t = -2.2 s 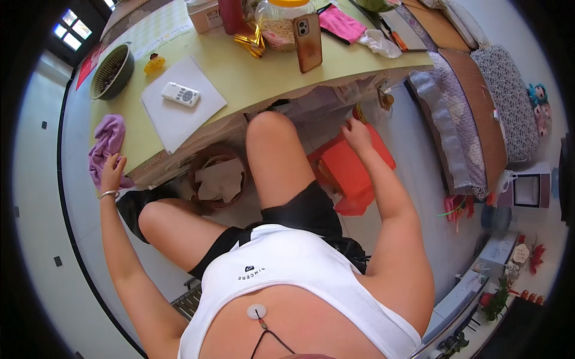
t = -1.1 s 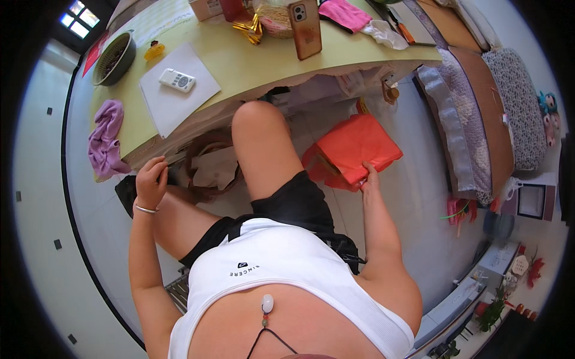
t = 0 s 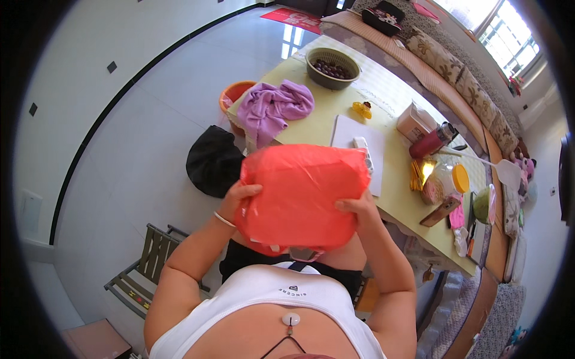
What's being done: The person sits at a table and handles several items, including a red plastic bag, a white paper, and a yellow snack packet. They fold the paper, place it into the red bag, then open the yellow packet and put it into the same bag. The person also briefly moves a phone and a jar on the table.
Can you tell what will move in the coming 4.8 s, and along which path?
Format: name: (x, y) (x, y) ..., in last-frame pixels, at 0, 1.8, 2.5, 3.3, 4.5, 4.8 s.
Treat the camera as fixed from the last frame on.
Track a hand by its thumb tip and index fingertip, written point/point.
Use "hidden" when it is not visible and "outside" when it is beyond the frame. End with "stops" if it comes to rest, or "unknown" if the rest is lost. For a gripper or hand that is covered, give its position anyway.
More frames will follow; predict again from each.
red plastic bag: (304, 196) (299, 117) stops
stack of white paper: (358, 139) (359, 153) (358, 151) (353, 155) (351, 200) (356, 201)
white remote control: (363, 151) (400, 173) (400, 182) stops
left hand: (258, 185)/(268, 169) (327, 169)/(335, 166) (328, 163)/(334, 159) (321, 171)/(330, 163) (332, 195)/(336, 196) (341, 200)/(344, 199)
right hand: (339, 202)/(335, 175) (393, 179)/(396, 179) (367, 189)/(367, 184) (376, 166)/(374, 171) (400, 223)/(380, 210) (375, 219)/(373, 212)

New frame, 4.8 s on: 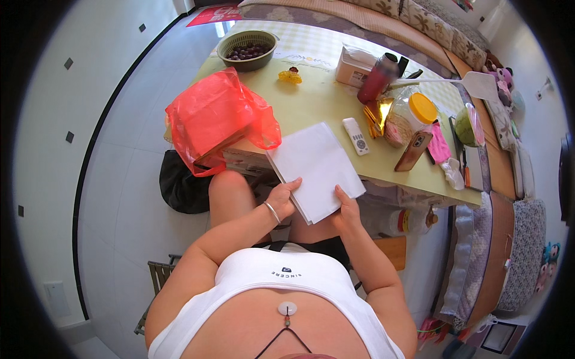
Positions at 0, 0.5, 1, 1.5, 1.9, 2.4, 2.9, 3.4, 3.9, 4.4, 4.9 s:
stack of white paper: (315, 171) (339, 157) (331, 134) (332, 121) (319, 176) (307, 179) (307, 180) (306, 183) (310, 183) (314, 173) (311, 182)
left hand: (297, 176)/(304, 174) (274, 156)/(295, 154) (291, 125)/(296, 115) (294, 122)/(298, 114) (269, 157)/(281, 158) (291, 183)/(296, 175) (287, 175)/(290, 169) (287, 174)/(292, 169) (294, 176)/(299, 169) (298, 166)/(305, 158) (287, 192)/(296, 186)
right hand: (338, 185)/(337, 177) (369, 174)/(368, 157) (364, 137)/(363, 128) (369, 134)/(368, 127) (346, 189)/(343, 185) (330, 197)/(327, 194) (330, 202)/(324, 199) (348, 187)/(346, 185) (336, 173)/(332, 172) (341, 172)/(334, 168) (337, 179)/(331, 179)

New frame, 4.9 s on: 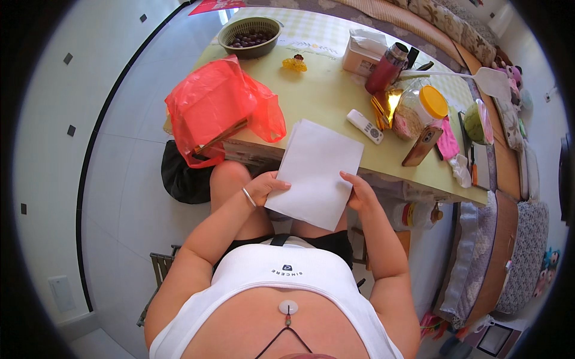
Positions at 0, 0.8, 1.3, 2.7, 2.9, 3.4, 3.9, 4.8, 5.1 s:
stack of white paper: (315, 174) (315, 170) (302, 172) (318, 182) (319, 186) (319, 188) (327, 183) (329, 120) (333, 122)
left hand: (290, 185)/(299, 178) (271, 164)/(297, 171) (281, 184)/(284, 170) (286, 172)/(295, 161) (291, 176)/(298, 169) (293, 175)/(299, 168) (296, 173)/(302, 165) (295, 117)/(299, 104) (300, 122)/(305, 103)
right hand: (342, 171)/(335, 171) (340, 168)/(335, 167) (341, 169)/(334, 166) (351, 186)/(346, 175) (351, 188)/(346, 181) (352, 188)/(348, 182) (359, 188)/(356, 177) (363, 131)/(364, 124) (360, 136)/(362, 126)

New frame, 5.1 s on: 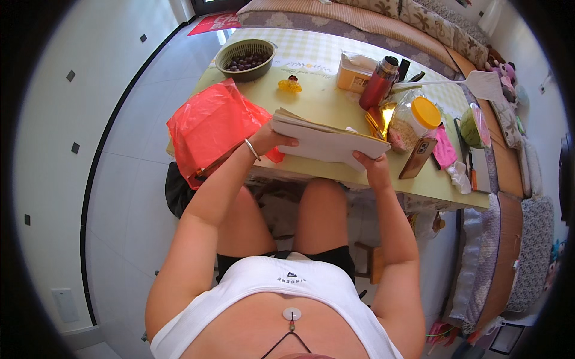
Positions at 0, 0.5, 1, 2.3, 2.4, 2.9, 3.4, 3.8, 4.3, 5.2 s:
red plastic bag: (213, 126) (213, 126) (213, 126) (213, 126) (213, 126) (213, 126) (208, 131) (205, 120) (201, 117) (202, 124)
stack of white paper: (328, 141) (327, 137) (330, 136) (315, 194) (314, 194) (243, 208) (241, 216) (230, 174) (212, 159) (223, 144)
left hand: (296, 142)/(301, 123) (296, 138)/(301, 121) (299, 136)/(305, 120) (284, 195)/(297, 187) (280, 199)/(294, 189) (214, 238)/(222, 222) (217, 247)/(225, 231) (215, 209)/(222, 197) (216, 179)/(214, 168) (223, 143)/(221, 138)
right hand: (355, 153)/(357, 143) (353, 155)/(354, 148) (351, 156)/(354, 146) (347, 204)/(343, 198) (346, 204)/(342, 198) (302, 153)/(302, 147) (257, 132)/(255, 131) (275, 96)/(270, 93) (260, 116)/(263, 106) (255, 107)/(252, 106)

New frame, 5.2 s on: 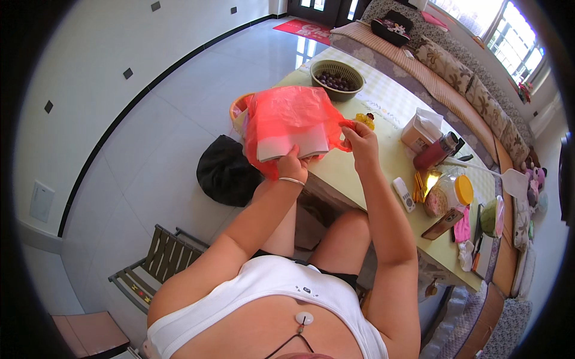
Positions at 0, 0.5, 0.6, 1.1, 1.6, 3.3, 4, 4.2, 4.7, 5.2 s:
stack of white paper: (293, 144) (306, 143) (305, 141) hidden hidden hidden hidden hidden hidden hidden
left hand: (294, 142)/(292, 137) (300, 137)/(305, 136) (301, 138)/(307, 137) (289, 173)/(291, 165) (271, 192)/(269, 190) (297, 162)/(294, 158) (285, 154)/(281, 153) (280, 166)/(273, 167) (297, 157)/(290, 154) (298, 156)/(292, 153)
right hand: (344, 127)/(340, 125) (346, 138)/(342, 136) (345, 140)/(341, 138) (337, 168)/(334, 167) (314, 196)/(312, 187) (299, 173)/(301, 170) (298, 154)/(294, 150) (311, 149)/(309, 148) (312, 146)/(313, 145) (303, 155)/(298, 148)

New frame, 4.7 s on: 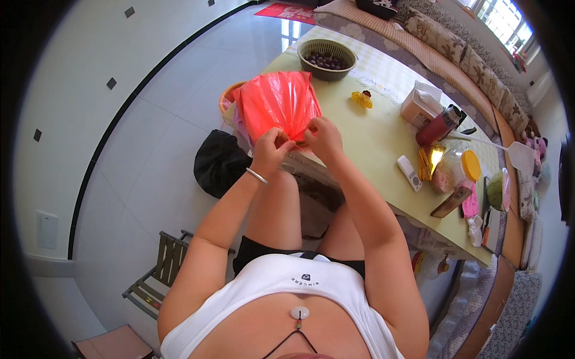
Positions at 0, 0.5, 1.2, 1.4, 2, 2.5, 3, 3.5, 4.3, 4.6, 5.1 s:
white remote control: (410, 172) (410, 172) (410, 172) (410, 172) (391, 156) (375, 142) stops
left hand: (295, 145)/(287, 143) (296, 144)/(289, 142) (284, 144)/(283, 141) (269, 143)/(265, 145) (294, 143)/(296, 136) (377, 165)/(379, 160) (416, 145)/(406, 147) (418, 154)/(411, 146) (416, 153)/(411, 147) (418, 152)/(413, 149) (413, 150)/(412, 148)
right hand: (309, 131)/(310, 131) (301, 142)/(295, 135) (306, 144)/(306, 134) (334, 132)/(336, 133) (384, 161)/(392, 154) (423, 183)/(429, 177) (419, 188)/(421, 185) (417, 190)/(427, 182) (414, 191)/(423, 180) stops

